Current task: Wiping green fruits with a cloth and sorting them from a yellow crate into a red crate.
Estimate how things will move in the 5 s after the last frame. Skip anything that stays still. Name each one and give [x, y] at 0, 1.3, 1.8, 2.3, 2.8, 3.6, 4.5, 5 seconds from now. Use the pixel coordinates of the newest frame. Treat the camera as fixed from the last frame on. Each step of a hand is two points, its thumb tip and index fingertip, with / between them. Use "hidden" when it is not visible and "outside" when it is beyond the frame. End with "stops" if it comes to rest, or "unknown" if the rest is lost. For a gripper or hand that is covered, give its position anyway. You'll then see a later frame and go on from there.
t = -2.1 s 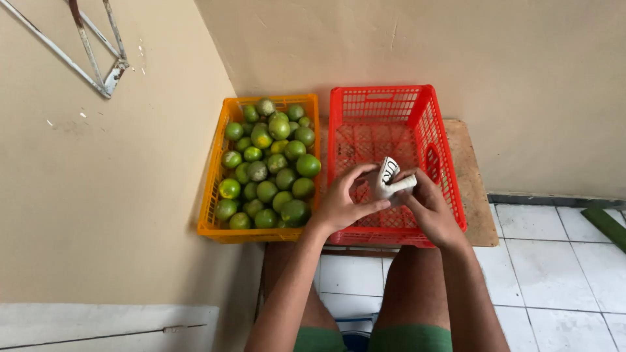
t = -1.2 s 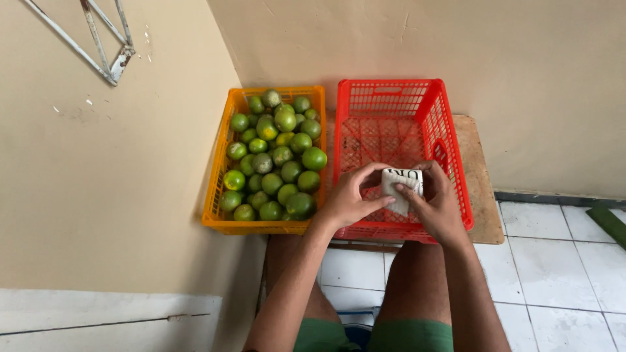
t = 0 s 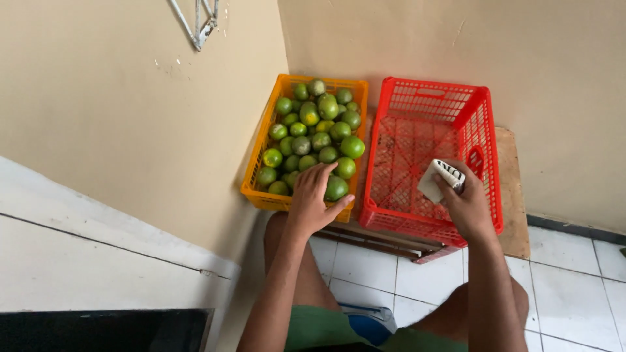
white cloth with black lettering: [440, 180] [437, 181] [447, 180] [444, 169] [421, 166] [421, 172] [435, 167] [438, 157]
round green citrus fruit: [335, 188] [313, 172] [308, 168] [388, 163] [410, 164] [410, 168] [415, 168] [414, 165]
left hand: [354, 196]/[338, 163] [322, 178]/[312, 161] [311, 174]/[308, 154] [393, 179]/[387, 147] [408, 178]/[410, 152] [414, 177]/[414, 159] [418, 183]/[419, 153] [412, 182]/[408, 153]
right hand: [435, 178]/[437, 163] [433, 181]/[436, 167] [444, 178]/[448, 163] [441, 166]/[448, 146] [411, 164]/[410, 146] [406, 174]/[405, 156] [421, 166]/[425, 150] [429, 161]/[438, 142]

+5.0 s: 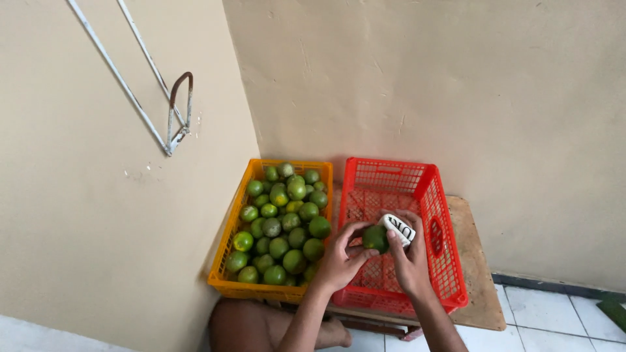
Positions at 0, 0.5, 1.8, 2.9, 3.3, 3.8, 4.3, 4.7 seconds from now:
white cloth with black lettering: [398, 229] [385, 240] [397, 240] stops
right hand: [390, 234]/[396, 214] [375, 239]/[374, 222] [385, 250]/[390, 220] [384, 248]/[395, 216] [386, 247]/[388, 221] [386, 248]/[389, 221] [386, 249]/[386, 225] [386, 246]/[387, 218]

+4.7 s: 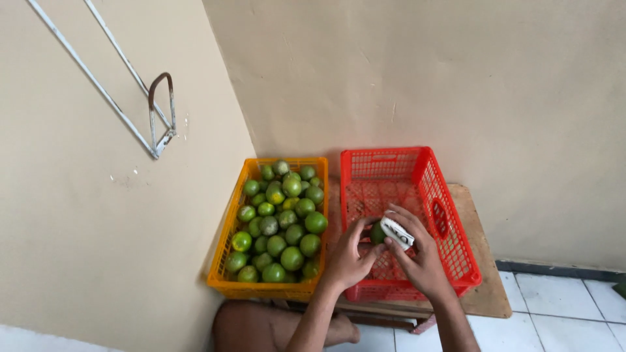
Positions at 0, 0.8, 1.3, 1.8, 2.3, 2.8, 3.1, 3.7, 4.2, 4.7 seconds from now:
right hand: [386, 243]/[385, 215] [381, 252]/[374, 227] [396, 229]/[398, 215] [390, 247]/[385, 221] [381, 250]/[376, 227] [383, 249]/[381, 225] [390, 241]/[389, 214] [390, 237]/[384, 216] [400, 236]/[395, 213] [391, 239]/[399, 206]

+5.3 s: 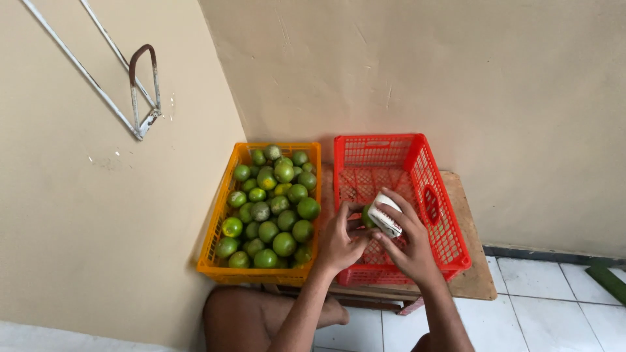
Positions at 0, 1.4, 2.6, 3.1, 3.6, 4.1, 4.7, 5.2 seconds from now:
right hand: [371, 233]/[375, 204] [381, 223]/[384, 196] [381, 225]/[386, 197] [381, 225]/[387, 200] [386, 223]/[386, 201] [387, 220]/[388, 198] [375, 231]/[382, 198] [379, 222]/[382, 197]

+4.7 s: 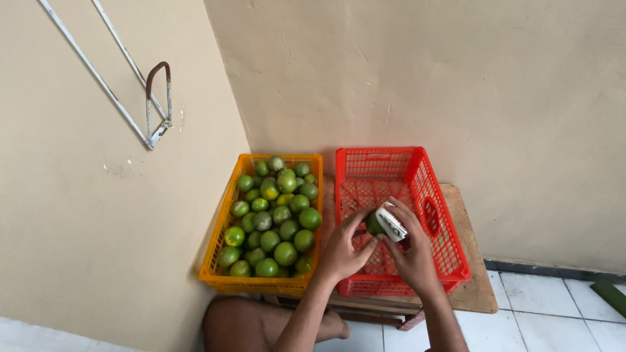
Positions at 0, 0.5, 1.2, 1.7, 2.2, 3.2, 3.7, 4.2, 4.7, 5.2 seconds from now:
white cloth with black lettering: [391, 222] [392, 220] [389, 255] [397, 257] [391, 255] [394, 260] [396, 268] [396, 267] [393, 266] [391, 265]
round green citrus fruit: [377, 223] [375, 221] [368, 253] [372, 259] [368, 261] stops
left hand: [376, 241]/[371, 209] [371, 234]/[368, 209] [369, 271]/[361, 237] [376, 281]/[366, 242] [375, 279]/[363, 244] [379, 284]/[364, 248] [376, 287]/[363, 249] [377, 283]/[360, 247] [372, 282]/[357, 246] [378, 288]/[361, 246]
right hand: [378, 239]/[385, 207] [382, 230]/[385, 205] [378, 266]/[382, 238] [369, 270]/[391, 233] [388, 260]/[382, 235] [388, 267]/[390, 240] [383, 276]/[388, 248] [383, 277]/[391, 249] [379, 275]/[388, 249] [377, 279]/[384, 249]

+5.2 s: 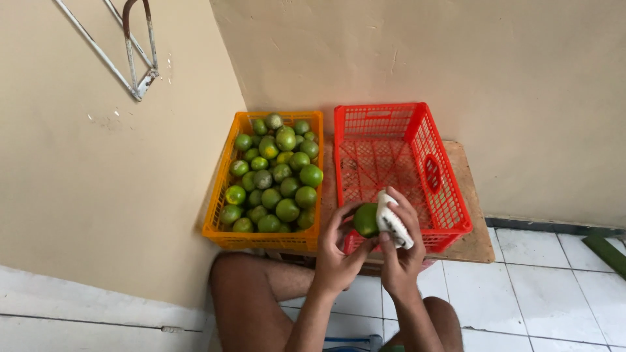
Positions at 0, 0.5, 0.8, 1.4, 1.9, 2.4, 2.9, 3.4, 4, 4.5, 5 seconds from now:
white cloth with black lettering: [393, 221] [399, 222] [405, 214] [409, 218] [404, 217] [406, 220] [400, 226] [403, 225] [409, 218] [391, 227] [408, 232]
round green citrus fruit: [369, 220] [372, 220] [379, 219] [381, 222] [374, 218] [376, 219] [376, 220] [378, 220] [379, 217] [374, 227] [379, 233]
left hand: [379, 243]/[363, 202] [384, 246]/[363, 209] [386, 245]/[366, 207] [385, 243]/[367, 208] [382, 241]/[362, 208] [381, 240]/[363, 209] [379, 243]/[364, 210] [381, 243]/[363, 211] [386, 240]/[365, 212] [381, 247]/[377, 209] [376, 255]/[362, 216]
right hand: [379, 235]/[386, 205] [387, 233]/[396, 201] [395, 224]/[405, 198] [400, 229]/[409, 199] [395, 228]/[404, 199] [396, 230]/[405, 199] [385, 237]/[397, 205] [388, 237]/[401, 207] [400, 229]/[409, 197] [376, 239]/[379, 216] [399, 247]/[399, 213]

